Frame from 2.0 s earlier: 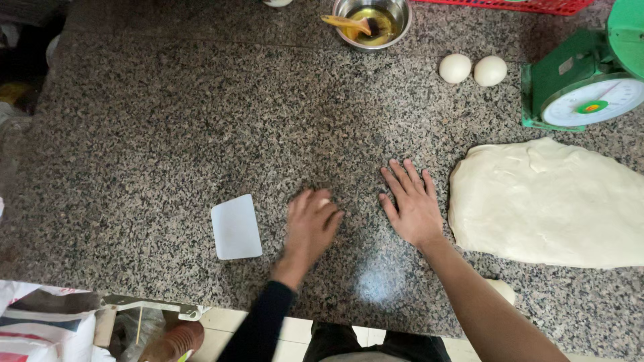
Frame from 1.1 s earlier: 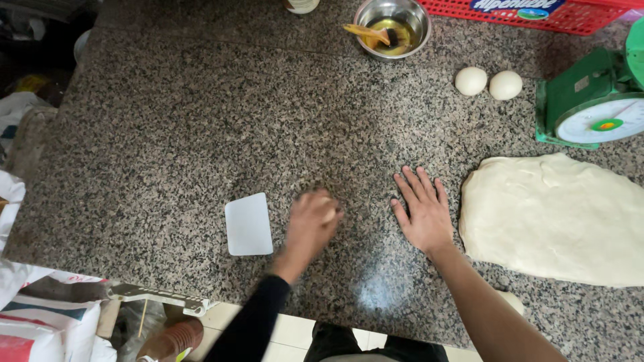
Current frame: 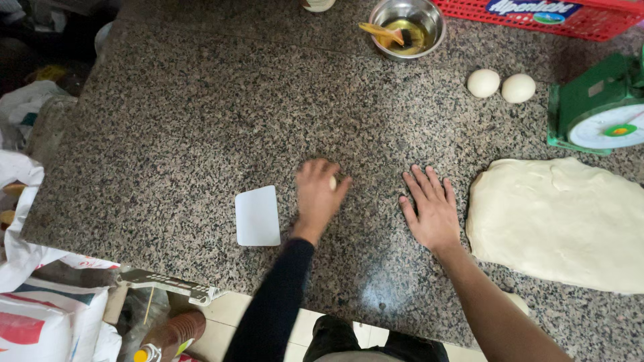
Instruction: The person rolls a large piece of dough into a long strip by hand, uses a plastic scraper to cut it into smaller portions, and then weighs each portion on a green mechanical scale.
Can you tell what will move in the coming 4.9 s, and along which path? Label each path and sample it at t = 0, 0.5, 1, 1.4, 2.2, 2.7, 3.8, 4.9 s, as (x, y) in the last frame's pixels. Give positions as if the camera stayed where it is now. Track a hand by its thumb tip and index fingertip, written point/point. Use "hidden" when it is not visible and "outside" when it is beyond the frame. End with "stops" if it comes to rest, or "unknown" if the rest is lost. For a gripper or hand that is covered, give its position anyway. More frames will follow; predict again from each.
white plastic dough scraper: (258, 217) (258, 217) (258, 217) (258, 217) (258, 217) (258, 217) (258, 217) (401, 250)
round dough ball: (331, 183) (330, 196) (328, 210) (327, 222) (312, 232) (320, 216) (447, 72) (447, 72)
left hand: (351, 183)/(340, 174) (351, 193)/(340, 189) (354, 220)/(340, 207) (351, 220)/(336, 207) (332, 229)/(313, 215) (337, 229)/(327, 196) (421, 110)/(422, 73) (413, 248)/(408, 234)
right hand: (403, 198)/(408, 173) (404, 199)/(409, 174) (404, 202)/(410, 175) (405, 203)/(410, 176) (404, 201)/(410, 174) (434, 192)/(438, 172) (489, 140)/(500, 125) (524, 281)/(506, 259)

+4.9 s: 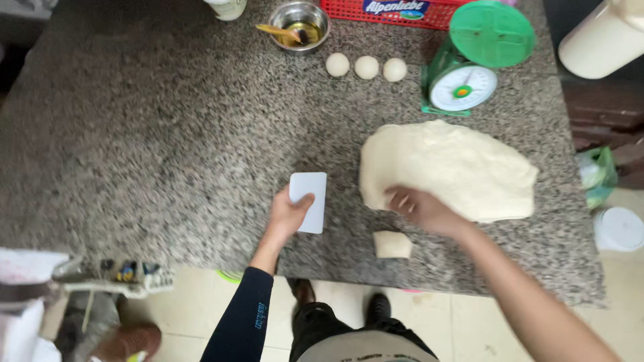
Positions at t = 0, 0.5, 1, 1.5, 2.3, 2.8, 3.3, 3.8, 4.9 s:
white plastic dough scraper: (308, 201) (328, 236) (325, 212) (430, 137) (440, 130) (447, 128) (407, 171) (324, 266) (315, 220)
small dough piece: (392, 244) (387, 245) (384, 234) (408, 214) (408, 214) (408, 214) (408, 214) (389, 233) (340, 223)
left hand: (313, 194)/(310, 186) (337, 232)/(331, 220) (336, 206)/(330, 197) (446, 128)/(435, 116) (457, 119)/(447, 109) (462, 115)/(452, 103) (422, 159)/(407, 152) (332, 262)/(319, 256) (318, 242)/(307, 222)
right hand: (397, 208)/(386, 195) (383, 262)/(387, 234) (393, 233)/(393, 198) (523, 66)/(541, 43) (497, 36)/(487, 31) (499, 34)/(488, 31) (517, 51)/(520, 36) (377, 239)/(373, 207) (342, 236)/(344, 214)

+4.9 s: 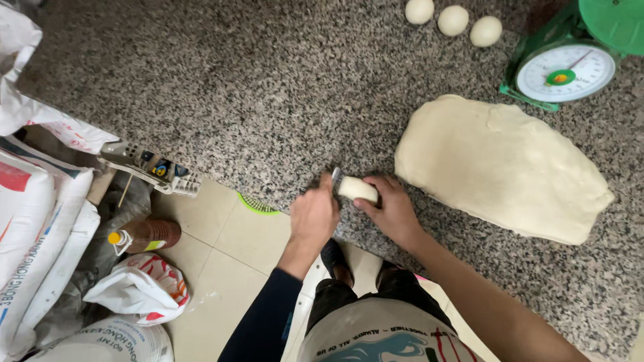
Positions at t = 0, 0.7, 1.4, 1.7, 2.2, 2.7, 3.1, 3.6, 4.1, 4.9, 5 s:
white plastic dough scraper: (335, 179) (372, 177) (354, 178) (473, 128) (523, 129) (512, 142) (337, 186) (288, 163) (326, 143) (313, 157) (313, 157)
small dough piece: (357, 189) (363, 185) (373, 164) (626, 65) outside outside (487, 61) (337, 161) (343, 165) outside (293, 53)
left hand: (330, 202)/(325, 178) (365, 201)/(364, 179) (360, 187)/(347, 165) (482, 128)/(474, 98) (534, 130)/(525, 101) (524, 143)/(511, 116) (344, 186)/(325, 170) (292, 172)/(277, 159) (328, 161)/(320, 149) (312, 168)/(302, 145) (312, 170)/(300, 148)
right hand: (356, 203)/(366, 182) (366, 205)/(365, 185) (365, 174)/(369, 155) (607, 80)/outside outside outside (496, 73)/(511, 37) (330, 166)/(327, 147) (338, 164)/(332, 150) outside (303, 56)/(317, 15)

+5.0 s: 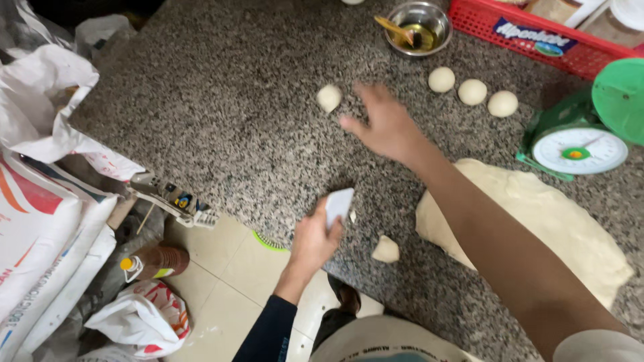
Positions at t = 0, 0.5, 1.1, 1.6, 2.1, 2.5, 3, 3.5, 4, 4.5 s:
white plastic dough scraper: (339, 206) (349, 235) (374, 227) (400, 232) (378, 252) (391, 227) (546, 188) (545, 199) (490, 216) (348, 224)
small dough piece: (385, 249) (377, 246) (381, 233) (380, 232) (381, 229) (414, 212) outside outside outside (413, 40)
left hand: (338, 219)/(328, 196) (351, 243)/(339, 221) (372, 247)/(367, 227) (396, 254)/(391, 231) (369, 273)/(369, 250) (395, 237)/(384, 213) (544, 205)/(535, 166) (548, 208)/(536, 169) (495, 222)/(479, 188) (354, 223)/(336, 202)
right hand: (342, 118)/(356, 85) (374, 256)/(378, 236) (393, 246)/(394, 230) (403, 246)/(399, 240) (393, 246)/(401, 233) (408, 223)/(414, 203) outside outside outside (426, 58)/(449, 19)

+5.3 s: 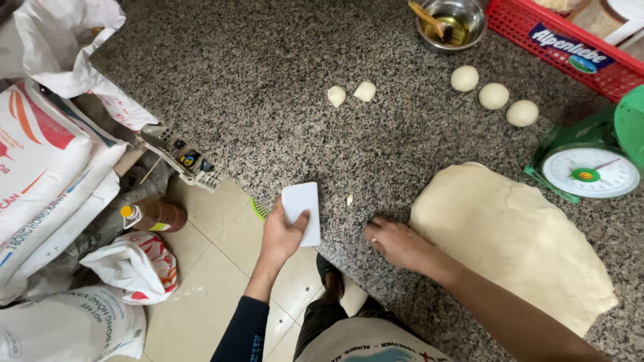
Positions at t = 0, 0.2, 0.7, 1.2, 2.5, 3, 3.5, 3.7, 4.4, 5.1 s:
white plastic dough scraper: (301, 213) (291, 213) (269, 197) (447, 215) (612, 349) (631, 354) (548, 321) hidden hidden hidden
tiny dough scrap: (349, 200) (343, 204) (312, 205) stops
long dough strip: hidden hidden hidden hidden (579, 347) (537, 330) (539, 325) (531, 325) (522, 318) (518, 322)
left hand: (307, 211)/(296, 193) (296, 210)/(285, 193) (272, 194)/(265, 180) (449, 219)/(450, 210) (586, 341)/(610, 341) (614, 346)/(634, 344) (526, 311)/(550, 312) (521, 313)/(546, 316) (500, 271)/(519, 278) (487, 283)/(502, 280)
right hand: (375, 242)/(372, 239) (345, 210)/(345, 202) (309, 209)/(305, 201) (528, 270)/(550, 261) (570, 341)/(597, 345) (552, 343)/(577, 352) (529, 317)/(556, 328) (526, 318)/(552, 326) (508, 314)/(541, 325) (476, 291)/(506, 300)

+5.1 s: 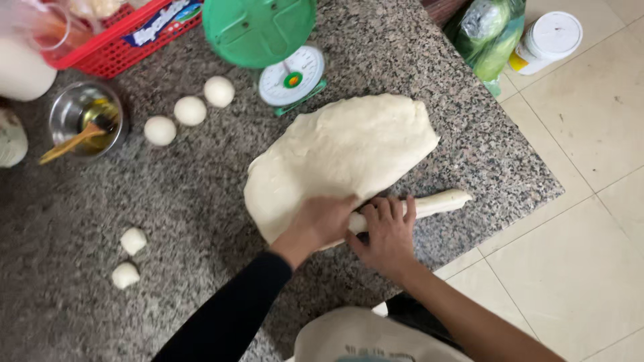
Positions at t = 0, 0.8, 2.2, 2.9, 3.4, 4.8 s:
white plastic dough scraper: hidden hidden (242, 310) (257, 302) (275, 289) (260, 308)
long dough strip: (387, 213) (364, 225) (371, 245) (366, 250) (371, 248) (361, 254)
left hand: (347, 218)/(351, 199) (278, 246)/(293, 228) (338, 278)/(315, 257) (263, 302)/(262, 305) (292, 305)/(276, 289) (277, 314)/(253, 305)
right hand: (347, 236)/(367, 210) (303, 262)/(308, 229) (405, 229)/(389, 201) (311, 295)/(294, 275) (305, 293)/(294, 270) (284, 261)/(267, 245)

